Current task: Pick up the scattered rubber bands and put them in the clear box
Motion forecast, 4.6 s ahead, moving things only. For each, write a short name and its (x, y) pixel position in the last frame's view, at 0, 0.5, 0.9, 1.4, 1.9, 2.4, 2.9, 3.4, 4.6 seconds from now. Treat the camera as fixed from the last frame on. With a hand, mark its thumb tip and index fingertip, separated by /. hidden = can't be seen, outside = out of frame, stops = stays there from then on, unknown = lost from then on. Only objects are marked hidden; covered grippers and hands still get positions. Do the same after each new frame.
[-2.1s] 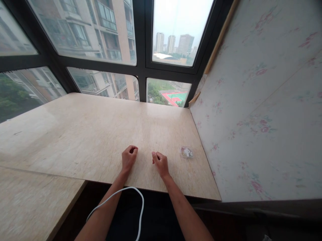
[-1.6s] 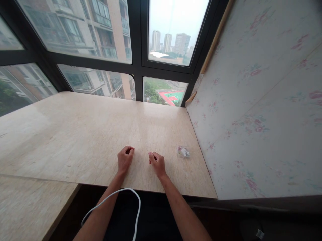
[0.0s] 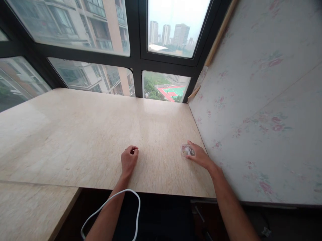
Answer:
clear plastic box: (188, 151) (148, 143) (133, 148) (130, 149) (129, 147) (129, 148) (110, 151) (84, 143) (155, 145)
clear plastic lid with white label: (188, 149) (149, 142) (134, 147) (132, 148) (131, 145) (136, 139) (167, 151) (183, 154) (192, 147)
bunch of colored rubber bands: (188, 152) (148, 144) (133, 149) (131, 150) (129, 147) (129, 149) (111, 151) (83, 143) (101, 140)
left hand: (136, 150)/(138, 150) (138, 150)/(141, 148) (136, 150)/(136, 144) (135, 152)/(135, 144) (132, 150)/(134, 143) (127, 151)/(132, 142) (106, 152)/(111, 144) (93, 142)/(82, 137) (160, 148)/(153, 139)
right hand: (185, 155)/(186, 141) (149, 147)/(151, 136) (135, 148)/(133, 144) (135, 152)/(133, 153) (134, 147)/(138, 150) (137, 139)/(135, 140) (170, 148)/(165, 147) (187, 151)/(180, 150) (196, 145)/(189, 143)

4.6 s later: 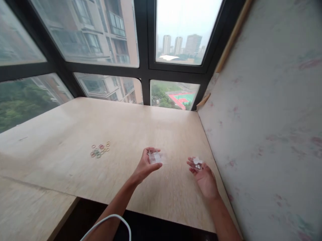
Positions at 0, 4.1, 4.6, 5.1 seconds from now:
clear plastic box: (155, 158) (195, 168) stops
clear plastic lid with white label: (198, 163) (204, 151) stops
right hand: (204, 162)/(196, 159) (203, 186)/(205, 182) (207, 184)/(209, 180) (194, 188)/(196, 184)

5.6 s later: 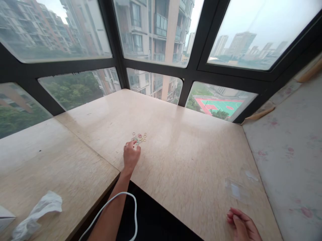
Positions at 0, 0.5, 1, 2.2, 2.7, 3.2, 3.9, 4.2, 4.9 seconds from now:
thin rubber band: hidden (137, 143) (144, 143) hidden hidden hidden hidden hidden hidden
green rubber band: hidden hidden hidden hidden hidden hidden (142, 144) (143, 145) (169, 145)
left hand: (138, 146)/(138, 141) (137, 144)/(138, 146) (146, 141)/(145, 143) (216, 169)/(217, 168) (183, 160)/(185, 161) (179, 158)/(183, 158) stops

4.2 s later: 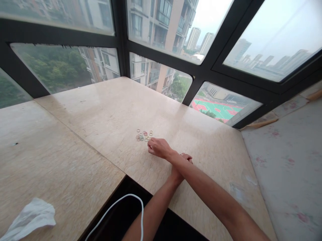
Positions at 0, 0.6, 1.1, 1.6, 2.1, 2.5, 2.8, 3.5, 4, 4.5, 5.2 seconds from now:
green rubber band: (148, 144) (181, 148) (231, 180) (233, 187) (233, 187) (233, 187) (233, 187) (233, 187) (233, 187) (233, 187) hidden
green rubber band: hidden hidden hidden hidden hidden hidden hidden hidden (143, 139) (174, 147) (237, 186)
right hand: (150, 148)/(150, 149) (188, 147)/(186, 149) (244, 182)/(238, 181) (254, 189)/(248, 185) (241, 205)/(234, 199) (236, 202)/(230, 201) (233, 203)/(228, 199) (233, 203)/(229, 199) (234, 203)/(229, 199) (236, 201)/(229, 197) (240, 202)/(232, 196)

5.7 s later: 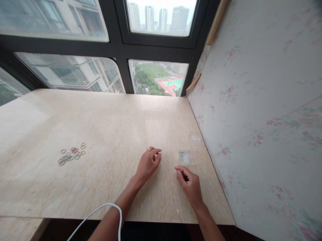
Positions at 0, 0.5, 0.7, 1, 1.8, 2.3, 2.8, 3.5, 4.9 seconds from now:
green rubber band: hidden hidden hidden hidden (76, 167) (87, 166) (133, 156) (184, 153) hidden
left hand: (159, 154)/(162, 152) (124, 159)/(128, 157) (124, 160)/(128, 159) (126, 159)/(130, 157) (127, 159)/(131, 157) (125, 159)/(125, 154) (123, 156)/(127, 154) (125, 155)/(128, 155) (66, 164)/(71, 163)
right hand: (179, 171)/(174, 169) (146, 172)/(145, 169) (109, 167)/(108, 164) (69, 167)/(70, 163) (78, 168)/(81, 167) (90, 168)/(89, 168) (133, 155)/(138, 157) (184, 151)/(184, 151) unknown

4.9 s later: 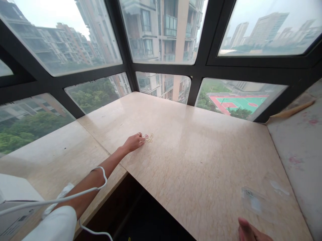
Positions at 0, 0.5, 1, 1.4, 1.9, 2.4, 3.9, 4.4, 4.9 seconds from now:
green rubber band: hidden hidden (145, 141) (154, 145) (214, 166) (260, 192) (236, 188) stops
thin rubber band: hidden hidden hidden hidden hidden hidden hidden (142, 141) (157, 140)
left hand: (144, 142)/(145, 143) (145, 142)/(144, 145) (143, 143)/(143, 145) (155, 144)/(153, 144) (211, 165)/(210, 163) (253, 187)/(256, 189) unknown

